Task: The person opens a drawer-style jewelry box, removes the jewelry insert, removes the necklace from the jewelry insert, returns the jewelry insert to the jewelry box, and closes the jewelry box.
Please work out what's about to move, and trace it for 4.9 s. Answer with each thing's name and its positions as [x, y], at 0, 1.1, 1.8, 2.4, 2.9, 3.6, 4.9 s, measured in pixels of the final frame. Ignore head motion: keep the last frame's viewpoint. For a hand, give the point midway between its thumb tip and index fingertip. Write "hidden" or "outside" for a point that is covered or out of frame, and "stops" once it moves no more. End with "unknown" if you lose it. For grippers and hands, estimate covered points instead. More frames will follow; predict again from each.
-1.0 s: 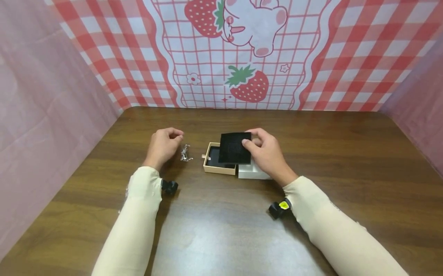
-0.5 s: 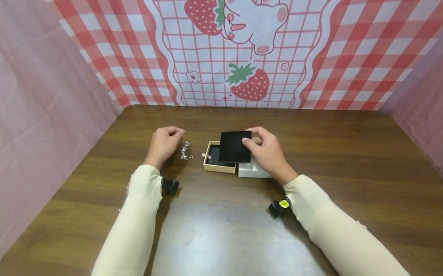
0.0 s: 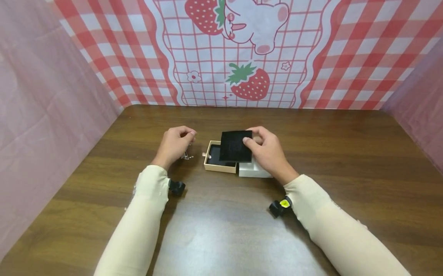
black square foam jewelry insert: [236, 146] [237, 146] [236, 146] [237, 147] [237, 145] [239, 143] [256, 137]
left hand: [199, 133] [220, 141] [224, 145] [224, 151] stops
right hand: [248, 136] [249, 137] [248, 137] [248, 137] [250, 135] [251, 133] [269, 125]

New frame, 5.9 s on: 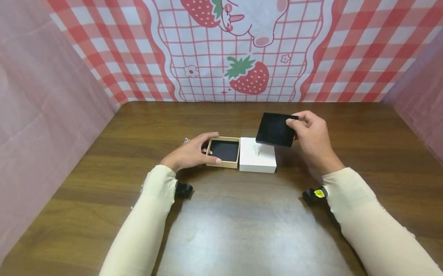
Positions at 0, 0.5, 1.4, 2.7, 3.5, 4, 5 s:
black square foam jewelry insert: [277, 130] [293, 130] [304, 141] [307, 147] [304, 156] stops
right hand: [291, 120] [301, 117] [306, 125] [310, 129] [310, 129] [309, 127] [299, 127]

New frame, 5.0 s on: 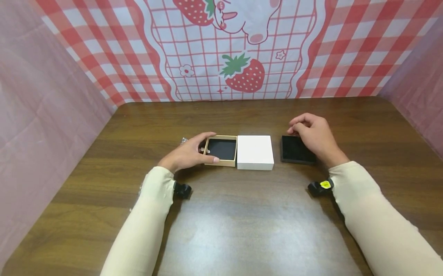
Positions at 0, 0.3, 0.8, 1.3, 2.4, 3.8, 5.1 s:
right hand: [295, 124] [290, 126] [286, 129] [281, 134] [273, 139] [270, 142] [270, 142]

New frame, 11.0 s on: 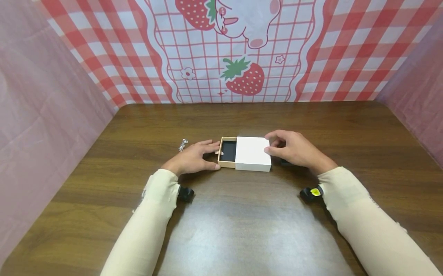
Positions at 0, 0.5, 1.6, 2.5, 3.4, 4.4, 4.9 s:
left hand: [225, 155] [227, 157] [230, 155] [234, 158] [238, 159] stops

